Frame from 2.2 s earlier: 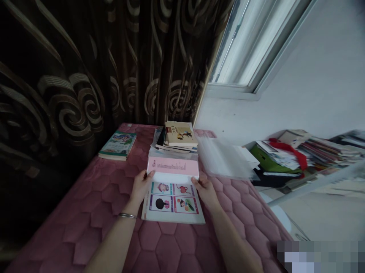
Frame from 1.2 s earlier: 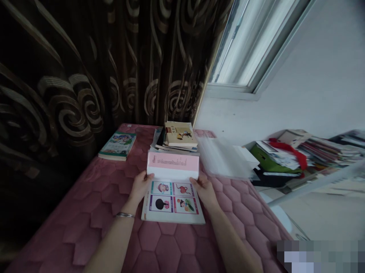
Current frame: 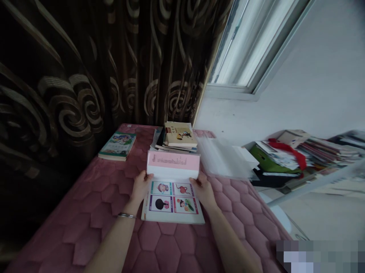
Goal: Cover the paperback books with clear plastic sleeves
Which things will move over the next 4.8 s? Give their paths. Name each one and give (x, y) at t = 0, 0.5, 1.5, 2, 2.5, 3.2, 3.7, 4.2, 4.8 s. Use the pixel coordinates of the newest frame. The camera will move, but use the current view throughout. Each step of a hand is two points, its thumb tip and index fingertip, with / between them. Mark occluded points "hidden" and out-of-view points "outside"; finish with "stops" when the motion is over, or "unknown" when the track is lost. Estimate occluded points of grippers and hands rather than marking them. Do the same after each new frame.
pink paperback book in a clear plastic sleeve: (173, 188) (173, 188) (172, 188) (173, 187) (172, 189) (170, 208) (172, 221) stops
left hand: (153, 175)/(152, 176) (153, 175)/(152, 175) (152, 174)/(151, 177) (151, 173)/(152, 175) (186, 233)/(186, 211) (172, 251)/(176, 234) (179, 228)/(179, 208) (172, 207)/(169, 188) (161, 197)/(159, 182)
right hand: (191, 178)/(191, 177) (192, 177)/(191, 177) (192, 178)/(192, 180) (192, 177)/(191, 180) (193, 176)/(190, 176) (189, 187)/(195, 194) unknown

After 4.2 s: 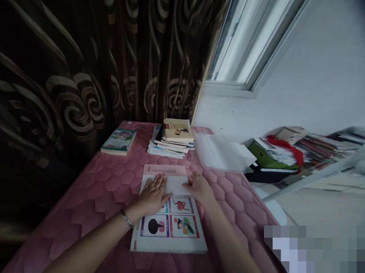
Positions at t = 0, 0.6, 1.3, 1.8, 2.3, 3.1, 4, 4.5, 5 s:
left hand: (169, 196)/(167, 179) (159, 187)/(157, 174) (163, 183)/(163, 169) (160, 178)/(153, 165) (156, 179)/(150, 167) (145, 190)/(143, 187) (144, 189)/(143, 186) (144, 188)/(143, 184) (189, 195)/(183, 179)

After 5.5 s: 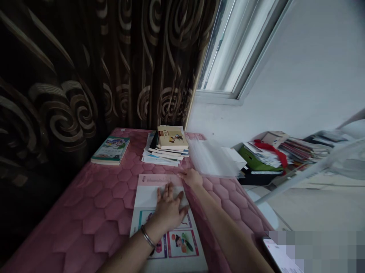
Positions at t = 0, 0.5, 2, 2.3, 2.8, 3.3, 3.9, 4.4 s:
left hand: (188, 207)/(183, 193) (188, 208)/(183, 193) (149, 187)/(148, 176) (149, 187)/(146, 175) (144, 185)/(141, 177) (157, 189)/(158, 178) (149, 186)/(139, 174) (169, 237)/(172, 223)
right hand: (180, 174)/(185, 176) (180, 180)/(184, 181) (149, 184)/(151, 175) (160, 184)/(165, 175) (168, 184)/(174, 174) (153, 183)/(158, 174) (170, 182)/(176, 174) (168, 183)/(173, 176)

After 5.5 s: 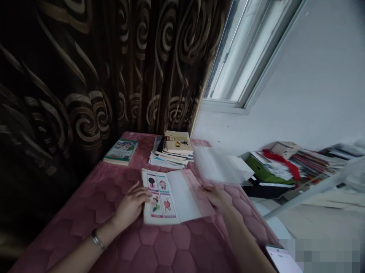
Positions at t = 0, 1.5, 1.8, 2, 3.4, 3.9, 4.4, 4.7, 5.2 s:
pink paperback book in a clear plastic sleeve: (173, 197) (171, 197) (162, 196) (162, 198) (168, 200) (169, 193) (172, 193) (170, 192) (165, 191)
left hand: (143, 199)/(151, 205) (151, 193)/(149, 187) (147, 189)/(148, 187) (144, 186)/(146, 187) (155, 184)/(157, 186) (157, 184)/(156, 184) (162, 192)/(160, 191) (160, 190)/(158, 191) (157, 184)/(160, 182)
right hand: (200, 187)/(203, 195) (189, 188)/(181, 193) (168, 203)/(164, 189) (159, 217)/(158, 196) (184, 187)/(179, 187) (185, 185)/(181, 191) (187, 184)/(184, 192) (186, 186)/(182, 188) (171, 193)/(167, 183)

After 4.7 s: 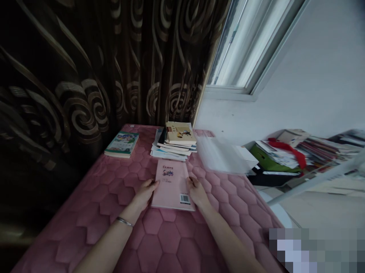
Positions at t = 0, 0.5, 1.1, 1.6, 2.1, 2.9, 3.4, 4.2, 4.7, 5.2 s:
left hand: (162, 182)/(160, 183) (159, 176)/(161, 174) (175, 202)/(178, 193) (151, 179)/(149, 173) (155, 182)/(157, 173) (157, 185)/(161, 178) (159, 194)/(159, 181) (161, 194)/(160, 182) (159, 194)/(159, 180) (175, 184)/(177, 173)
right hand: (188, 178)/(184, 179) (173, 185)/(169, 175) (179, 183)/(177, 184) (184, 179)/(181, 182) (186, 180)/(184, 183) (186, 180)/(184, 179) (162, 192)/(157, 180) (156, 175)/(152, 170) (174, 183)/(173, 172) (181, 183)/(180, 173)

